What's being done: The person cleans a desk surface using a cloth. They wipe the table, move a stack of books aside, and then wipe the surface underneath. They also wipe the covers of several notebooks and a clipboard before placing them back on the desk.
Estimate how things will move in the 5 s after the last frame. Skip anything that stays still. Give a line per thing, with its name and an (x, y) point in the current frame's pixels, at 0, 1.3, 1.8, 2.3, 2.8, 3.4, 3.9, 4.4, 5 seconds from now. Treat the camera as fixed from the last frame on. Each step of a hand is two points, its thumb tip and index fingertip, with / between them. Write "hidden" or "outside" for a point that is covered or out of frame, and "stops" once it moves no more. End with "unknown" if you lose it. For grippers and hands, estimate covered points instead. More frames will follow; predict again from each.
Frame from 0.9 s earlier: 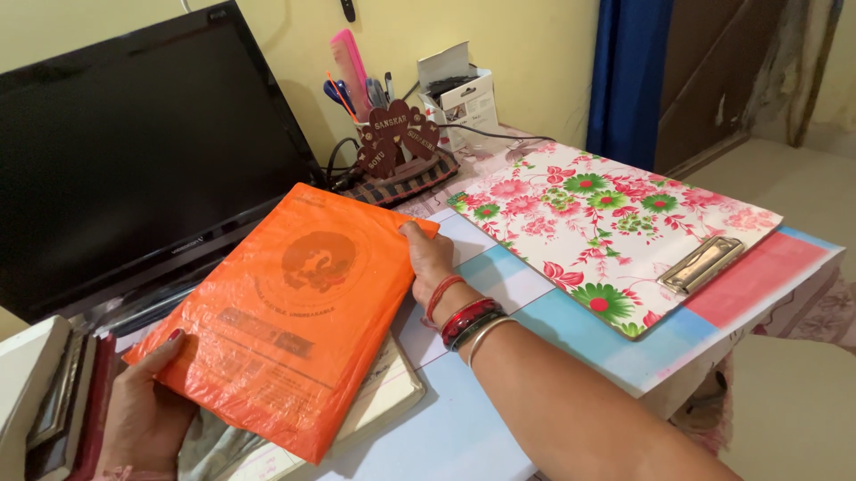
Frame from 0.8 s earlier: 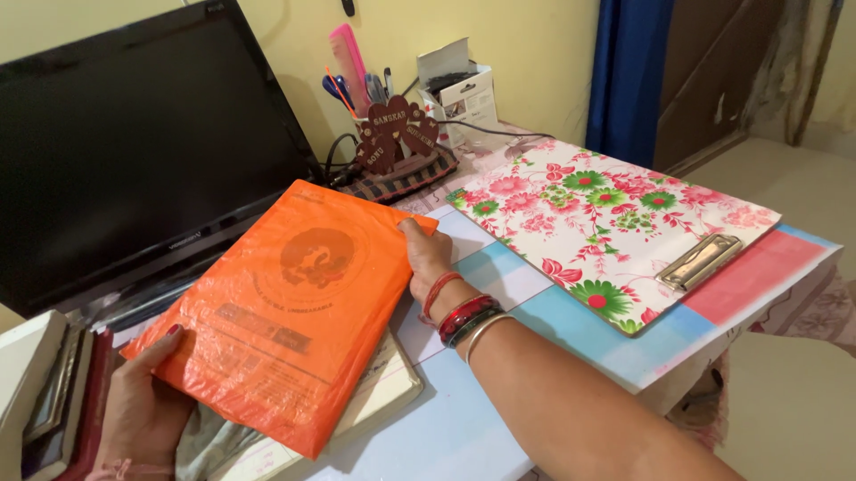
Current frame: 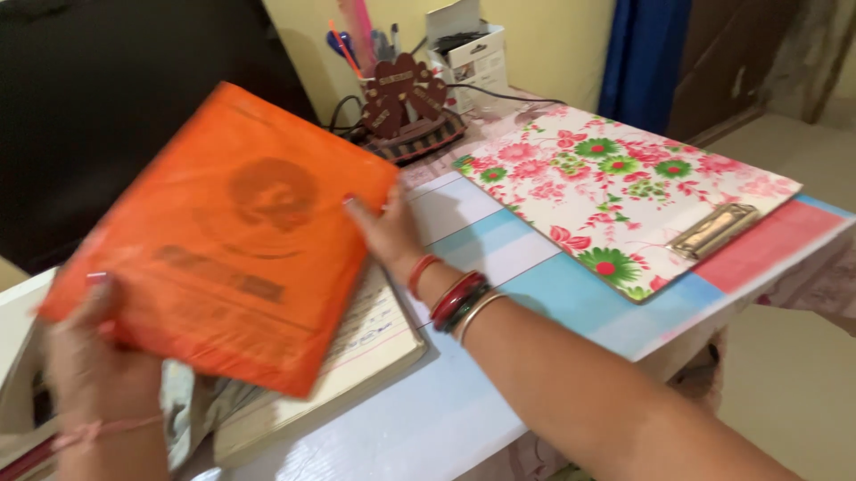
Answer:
orange plastic-covered notebook: (230, 240) (319, 301) (335, 315) (342, 310) (335, 314) stops
pale grey-green cloth: (190, 408) (180, 325) (174, 320) (306, 267) (334, 260) (294, 295) (143, 323) (292, 272) (250, 270)
left hand: (111, 279)/(107, 254) (196, 353)/(180, 333) (161, 275)/(155, 244) (321, 249)/(309, 217) (385, 243)/(379, 206) (313, 289)/(313, 262) (123, 253)/(103, 235) (298, 255)/(291, 236) (267, 232)/(253, 220)
right hand: (349, 198)/(366, 183) (373, 226)/(364, 222) (373, 219)/(360, 233) (368, 223)/(363, 232) (385, 194)/(378, 218) (367, 222)/(367, 227) (370, 226)/(378, 232) (373, 224)/(374, 233) (371, 220)/(369, 230)

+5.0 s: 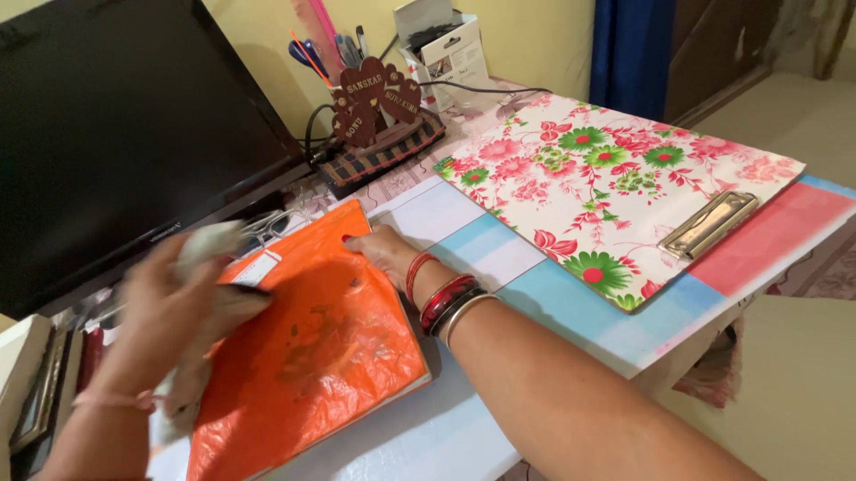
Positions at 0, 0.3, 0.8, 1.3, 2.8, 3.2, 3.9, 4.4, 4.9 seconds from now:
orange plastic-covered notebook: (310, 341) (319, 338) (315, 321) (311, 314) (313, 342) (311, 340) (314, 337) (307, 342) (320, 339)
pale grey-green cloth: (203, 314) (274, 294) (269, 347) (212, 463) (240, 362) (253, 310) (253, 300) (132, 384) (132, 384)
left hand: (225, 268)/(214, 254) (343, 259)/(333, 224) (366, 308)/(353, 260) (317, 399)/(299, 347) (262, 324)/(244, 305) (262, 271)/(247, 269) (293, 280)/(279, 253) (204, 310)/(187, 283) (284, 276)/(281, 260)
right hand: (346, 239)/(346, 248) (355, 226)/(350, 245) (358, 221)/(351, 238) (356, 228)/(365, 238) (343, 242)/(354, 243) (345, 242)/(360, 237) (346, 235)/(358, 240) (346, 245)/(361, 240) (343, 248)/(360, 246)

